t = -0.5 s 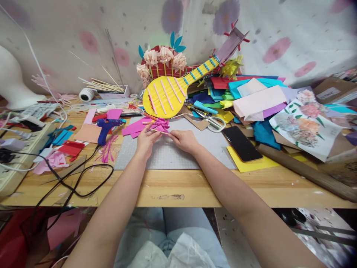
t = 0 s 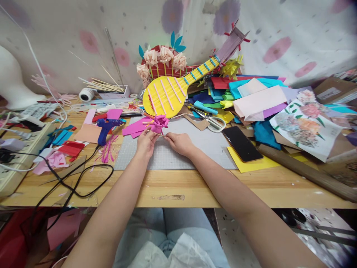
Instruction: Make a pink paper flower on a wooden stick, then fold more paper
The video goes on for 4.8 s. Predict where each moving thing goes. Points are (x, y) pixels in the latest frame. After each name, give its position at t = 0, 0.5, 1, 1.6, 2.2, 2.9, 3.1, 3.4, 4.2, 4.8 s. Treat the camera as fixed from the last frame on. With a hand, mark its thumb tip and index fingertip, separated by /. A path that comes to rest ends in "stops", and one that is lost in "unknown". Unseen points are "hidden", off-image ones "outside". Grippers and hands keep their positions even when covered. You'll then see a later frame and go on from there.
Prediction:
left hand: (156, 133)/(152, 127) (157, 131)/(152, 126) (157, 127)/(149, 128) (158, 126)/(149, 130) (157, 127)/(149, 130) (156, 126)/(149, 129) (158, 130)/(151, 129) (159, 130)/(148, 130) stops

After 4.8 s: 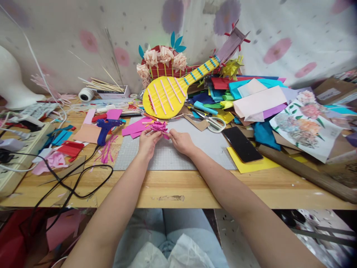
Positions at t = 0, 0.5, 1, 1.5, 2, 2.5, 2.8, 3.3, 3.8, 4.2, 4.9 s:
pink paper flower: (160, 128) (160, 128) (158, 129) (158, 128) (156, 129) (157, 129) (141, 125) (164, 131) (166, 132) (171, 129) (172, 126)
thin wooden stick: (167, 133) (167, 134) (165, 135) (165, 134) (163, 135) (164, 136) (166, 135) (182, 132) (182, 137) (186, 134) (187, 133)
left hand: (161, 132)/(152, 129) (159, 129)/(149, 129) (157, 132)/(147, 130) (161, 133)/(150, 128) (160, 133)/(149, 128) (159, 133)/(149, 128) (145, 129)/(138, 126) (160, 135)/(160, 129) (163, 135)/(162, 130) (168, 135)/(170, 134) (167, 135)/(170, 135)
right hand: (167, 135)/(169, 136) (167, 135)/(169, 136) (164, 137)/(163, 135) (164, 136)/(165, 135) (163, 138)/(163, 137) (164, 138)/(167, 137) (169, 137)/(171, 138) (170, 132)/(172, 132) (169, 137)/(171, 133) (173, 132)/(175, 129) (177, 133)/(178, 128)

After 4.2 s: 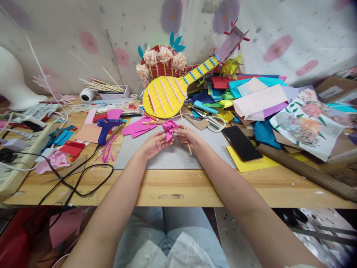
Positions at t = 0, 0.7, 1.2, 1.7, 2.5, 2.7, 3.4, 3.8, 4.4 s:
pink paper flower: (170, 128) (171, 125) (169, 126) (164, 132) (165, 126) (166, 127) (164, 126) (164, 128) (161, 130)
thin wooden stick: (186, 133) (186, 132) (187, 132) (174, 123) (165, 133) (165, 133) (163, 135) (167, 131) (164, 135)
left hand: (168, 135)/(169, 133) (166, 134)/(169, 135) (162, 132)/(156, 131) (160, 132)/(150, 131) (158, 134)/(151, 129) (159, 134)/(151, 129) (159, 135)/(149, 130) (158, 131)/(152, 130) (161, 134)/(151, 131)
right hand: (173, 131)/(174, 128) (177, 132)/(177, 127) (175, 132)/(176, 127) (174, 126)/(174, 132) (166, 136)/(168, 136) (167, 135)/(168, 135) (165, 137)/(167, 138) (167, 133)/(167, 135) (165, 136)/(166, 138)

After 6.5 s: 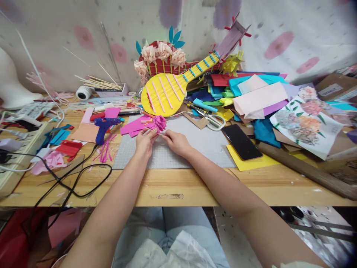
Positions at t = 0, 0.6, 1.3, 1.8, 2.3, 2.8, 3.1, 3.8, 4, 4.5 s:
pink paper flower: (159, 124) (158, 126) (157, 125) (157, 126) (156, 126) (156, 128) (157, 130) (158, 134) stops

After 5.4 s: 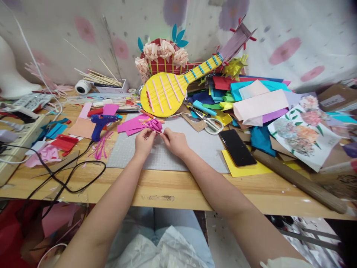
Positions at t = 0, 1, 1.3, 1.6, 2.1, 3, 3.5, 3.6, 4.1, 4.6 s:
pink paper flower: (155, 126) (153, 127) (151, 129) (152, 129) (152, 127) (146, 128) (142, 126) (143, 127) (154, 132) (164, 130)
thin wooden stick: (160, 133) (158, 135) (157, 136) (156, 136) (159, 134) (163, 136) (172, 127) (173, 127) (175, 127) (177, 121)
left hand: (157, 132)/(156, 132) (152, 132)/(153, 133) (152, 133)/(152, 133) (151, 133)/(151, 134) (150, 132)/(151, 132) (144, 126)/(146, 124) (137, 122)/(146, 122) (138, 123)/(146, 123) (154, 133)/(156, 129) (160, 134)/(164, 126)
right hand: (161, 135)/(163, 135) (158, 137)/(160, 137) (157, 139)/(157, 137) (156, 140)/(155, 138) (158, 137)/(159, 136) (167, 137)/(166, 137) (176, 130)/(175, 130) (176, 130)/(175, 130) (176, 130)/(176, 130) (180, 126)/(180, 127)

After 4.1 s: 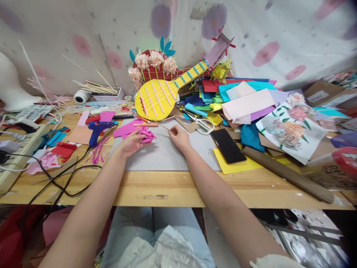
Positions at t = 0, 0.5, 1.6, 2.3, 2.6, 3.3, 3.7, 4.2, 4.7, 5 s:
pink paper flower: (147, 136) (157, 133) (171, 125) stops
thin wooden stick: (168, 130) (170, 124) (183, 113) (162, 136) stops
folded pink paper strip: (126, 129) (126, 129) (126, 129) (131, 125) (122, 122) (121, 117) (120, 113) stops
orange pen-shaped tool: (149, 125) (149, 125) (149, 125) (149, 125) (149, 125) (149, 125) (146, 123) (129, 110) (130, 115) (130, 115)
left hand: (147, 137)/(149, 132) (154, 138)/(157, 129) (166, 121)/(163, 121) (127, 132)/(127, 131) (120, 128)/(119, 128) (126, 120)/(128, 113) (141, 128)/(141, 127) (128, 117)/(127, 116) unknown
right hand: (170, 132)/(170, 132) (173, 128)/(173, 129) (184, 122)/(184, 122) (165, 136)/(164, 136) stops

